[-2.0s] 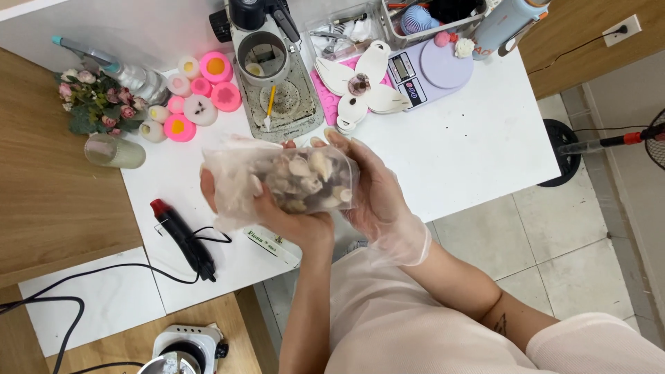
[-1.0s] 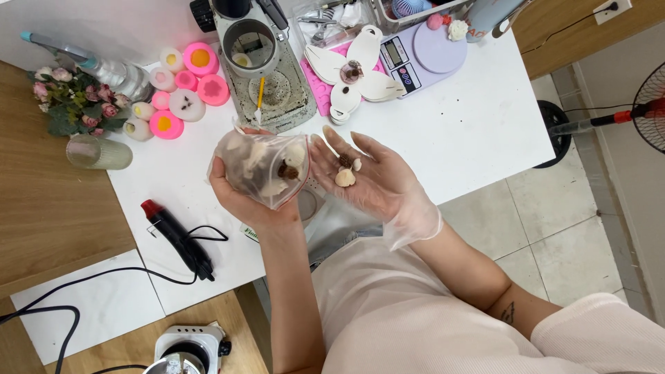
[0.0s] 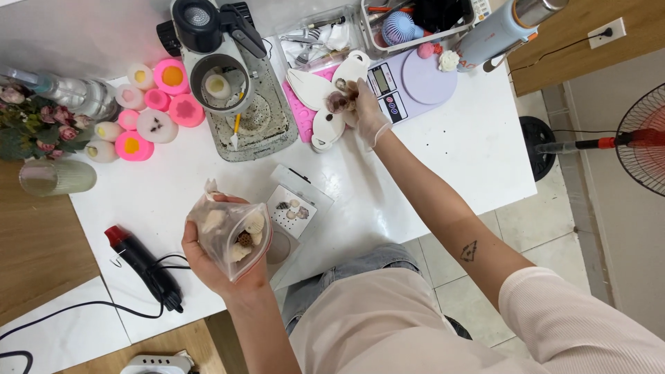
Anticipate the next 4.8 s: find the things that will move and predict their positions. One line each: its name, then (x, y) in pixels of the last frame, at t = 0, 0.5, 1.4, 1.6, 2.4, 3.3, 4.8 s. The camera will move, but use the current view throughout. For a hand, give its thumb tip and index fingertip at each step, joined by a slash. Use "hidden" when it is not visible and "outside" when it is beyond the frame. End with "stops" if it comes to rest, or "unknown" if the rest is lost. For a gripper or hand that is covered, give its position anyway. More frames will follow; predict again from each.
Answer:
clear zip bag of seashells: (229, 235) (233, 230) (234, 265) (235, 264) (241, 252) (231, 237) (227, 229)
small handful of cream and brown seashells: (346, 99) (345, 102) (333, 162) (333, 162) (333, 162) (333, 162) hidden
handful of round cream and brown seashells: hidden hidden hidden (315, 247) (320, 262) (311, 249) (348, 100)
left hand: (191, 221)/(205, 195) (194, 221)/(206, 199) (188, 283)/(180, 234) (189, 288)/(200, 231) (182, 267)/(200, 211) (178, 249)/(191, 203) (184, 231)/(199, 197)
right hand: (363, 81)/(348, 84) (370, 77)/(353, 81) (314, 222)/(273, 217) (316, 224)/(279, 210) (319, 231)/(285, 212) (316, 216)/(282, 211) (349, 75)/(342, 83)

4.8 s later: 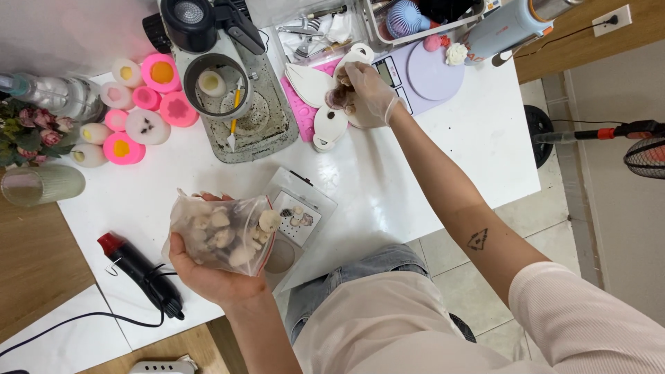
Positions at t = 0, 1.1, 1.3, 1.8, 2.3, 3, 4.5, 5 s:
clear zip bag of seashells: (221, 233) (243, 243) (247, 251) (252, 255) (254, 257) (253, 255) (264, 233) (264, 234)
handful of round cream and brown seashells: (345, 91) (339, 129) stops
small white elongated seashell: hidden hidden hidden (285, 283) (286, 271) (299, 248) hidden (334, 201)
left hand: (175, 236)/(189, 199) (191, 259)/(203, 215) (199, 268)/(209, 223) (207, 270)/(217, 229) (209, 269)/(220, 231) (212, 265)/(221, 230) (223, 239)/(238, 205) (224, 240)/(236, 207)
right hand: (346, 65)/(338, 73) (295, 279)/(281, 259) (294, 288)/(279, 272) (296, 293)/(287, 281) (305, 270)/(289, 256) (320, 244)/(307, 236) (298, 282)/(280, 263) (344, 181)/(315, 184)

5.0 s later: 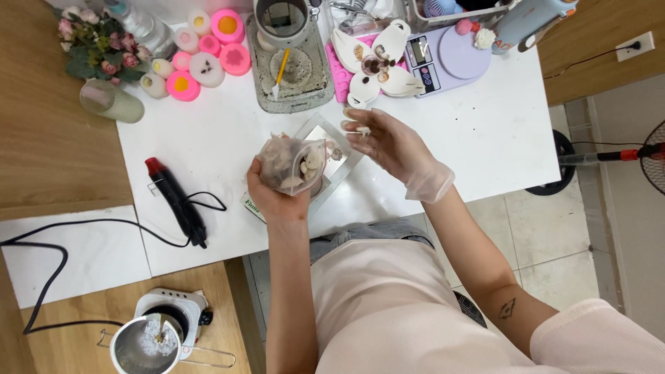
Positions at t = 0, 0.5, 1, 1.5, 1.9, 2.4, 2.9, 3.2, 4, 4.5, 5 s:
clear zip bag of seashells: (292, 165) (278, 172) (281, 165) (296, 146) (292, 150) (281, 160) (280, 160) (278, 160) (264, 179) (272, 176) (282, 163)
small white elongated seashell: (363, 130) (373, 58) hidden hidden hidden hidden hidden hidden hidden hidden hidden
handful of white and dark seashells: hidden hidden hidden hidden (366, 156) (355, 167) (356, 164) (361, 153) (375, 65) (366, 60) (375, 49)
left hand: (257, 162)/(271, 137) (248, 168)/(261, 145) (249, 160)/(262, 138) (264, 144)/(275, 119) (248, 153)/(270, 117) (233, 158)/(250, 121) (235, 158)/(252, 125) (235, 156)/(250, 125) (228, 174)/(240, 150) (234, 167)/(246, 146) (248, 156)/(261, 132)
right hand: (375, 109)/(348, 113) (380, 55)/(375, 49) (392, 38)/(385, 40) (362, 122)/(328, 120) (371, 123)/(340, 114) (362, 129)/(330, 119) (362, 132)/(328, 118) (367, 126)/(336, 109) (386, 44)/(374, 47) (380, 29)/(368, 39) (402, 11)/(385, 26)

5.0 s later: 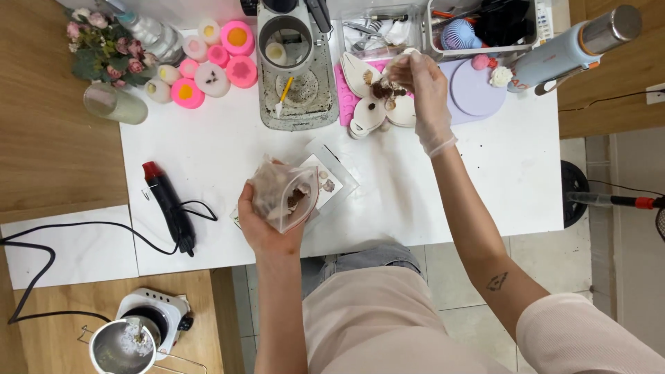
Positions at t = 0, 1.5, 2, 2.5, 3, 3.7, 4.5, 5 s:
clear zip bag of seashells: (284, 194) (279, 219) (275, 213) (265, 208) (254, 213) (240, 216) (251, 203) (271, 185)
handful of white and dark seashells: (390, 87) (374, 128) (374, 128) (374, 128) (374, 128) hidden hidden hidden
small handful of gray and brown seashells: hidden hidden (349, 226) (344, 233) (343, 236) (390, 99) (380, 86) (386, 98)
left hand: (249, 186)/(265, 161) (223, 235)/(250, 177) (215, 214)/(243, 167) (208, 204)/(230, 162) (189, 219)/(207, 170) (186, 217)/(201, 176) (202, 200)/(217, 165) (215, 185)/(234, 144)
right hand: (422, 52)/(403, 63) (371, 190)/(331, 168) (365, 201)/(333, 188) (364, 204)/(326, 191) (358, 202)/(326, 201) (414, 84)/(388, 82) (421, 68)/(391, 64) (369, 155)/(338, 143)

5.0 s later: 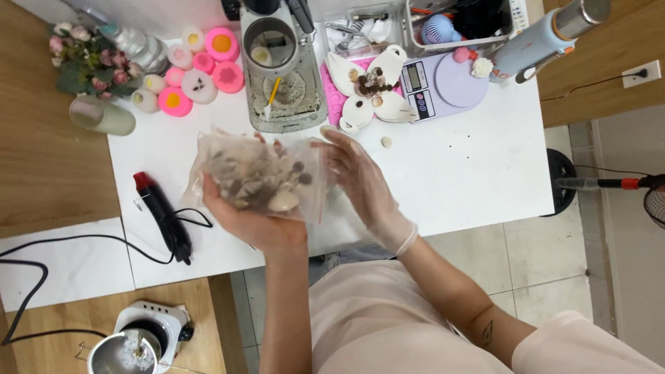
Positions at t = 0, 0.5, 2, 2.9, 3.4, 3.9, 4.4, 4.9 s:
clear zip bag of seashells: (259, 178) (263, 209) (246, 202) (253, 198) (243, 204) (239, 199) stops
handful of small white and brown seashells: hidden hidden (322, 193) (329, 191) (352, 171) (357, 164) (372, 139) (373, 138)
left hand: (202, 180)/(219, 139) (213, 227)/(229, 172) (190, 207)/(209, 165) (201, 199)/(220, 161) (192, 204)/(208, 168) (193, 198)/(210, 165) (193, 197)/(209, 168) (198, 194)/(213, 165)
right hand: (354, 144)/(324, 135) (352, 166)/(316, 154) (329, 175)/(303, 175) (336, 171)/(308, 164) (367, 143)/(328, 133) (371, 131)/(332, 121) (383, 108)/(352, 96) (383, 104)/(356, 99)

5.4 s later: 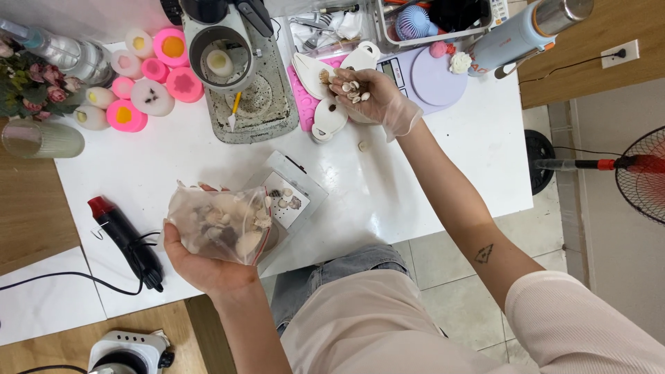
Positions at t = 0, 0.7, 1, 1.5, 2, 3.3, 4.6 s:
clear zip bag of seashells: (219, 223) (223, 222) (223, 224) (224, 226) (224, 223) (223, 209) (253, 202)
handful of small white and brown seashells: (353, 91) (354, 86) (347, 88) (341, 90) (340, 84) stops
left hand: (170, 228)/(185, 191) (172, 225)/(189, 191) (172, 226)/(190, 192) (175, 227)/(192, 193) (177, 225)/(197, 189) (180, 202)/(196, 175) (216, 186)/(233, 167)
right hand: (355, 72)/(337, 72) (365, 69)/(347, 67) (367, 81)/(347, 67) (367, 78)/(353, 66) (373, 83)/(360, 74) (356, 81)/(351, 72) (344, 114)/(343, 106)

